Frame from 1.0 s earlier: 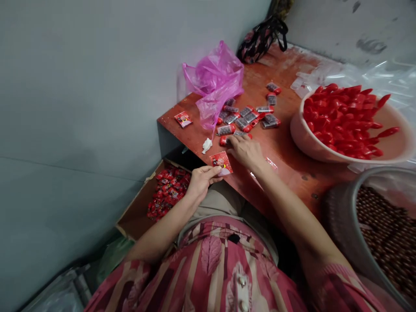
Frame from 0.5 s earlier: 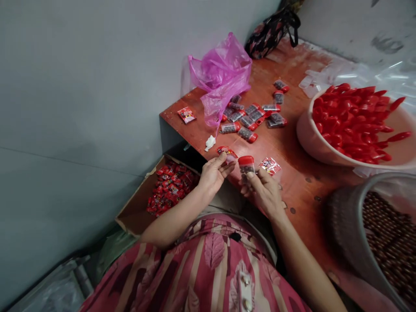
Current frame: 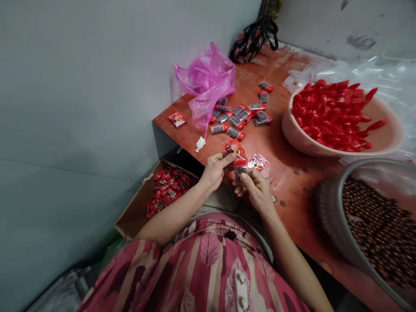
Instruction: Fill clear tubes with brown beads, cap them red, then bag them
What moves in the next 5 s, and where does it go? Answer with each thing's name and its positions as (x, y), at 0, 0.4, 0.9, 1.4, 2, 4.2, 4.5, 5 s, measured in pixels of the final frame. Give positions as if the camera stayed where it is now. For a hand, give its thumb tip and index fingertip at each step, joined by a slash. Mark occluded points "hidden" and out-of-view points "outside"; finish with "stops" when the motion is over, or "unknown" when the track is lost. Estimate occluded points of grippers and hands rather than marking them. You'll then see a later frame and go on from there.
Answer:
red printed wrapper sleeve: (235, 150) (242, 149) (243, 149) (241, 154) (243, 156) (243, 158) (241, 152) (247, 156)
red-capped tube of brown beads: (240, 171) (245, 170) (246, 165) (244, 167) (246, 169) (249, 172) (245, 170) (250, 172)
left hand: (238, 154)/(236, 157) (251, 161)/(246, 167) (252, 161)/(247, 166) (249, 160)/(244, 167) (251, 168)/(245, 175) unknown
right hand: (241, 173)/(240, 176) (248, 172)/(245, 177) (245, 172)/(245, 174) (244, 175)/(244, 178) (247, 174)/(245, 181) (252, 176)/(249, 175) (247, 178)/(241, 179) (247, 178)/(243, 183)

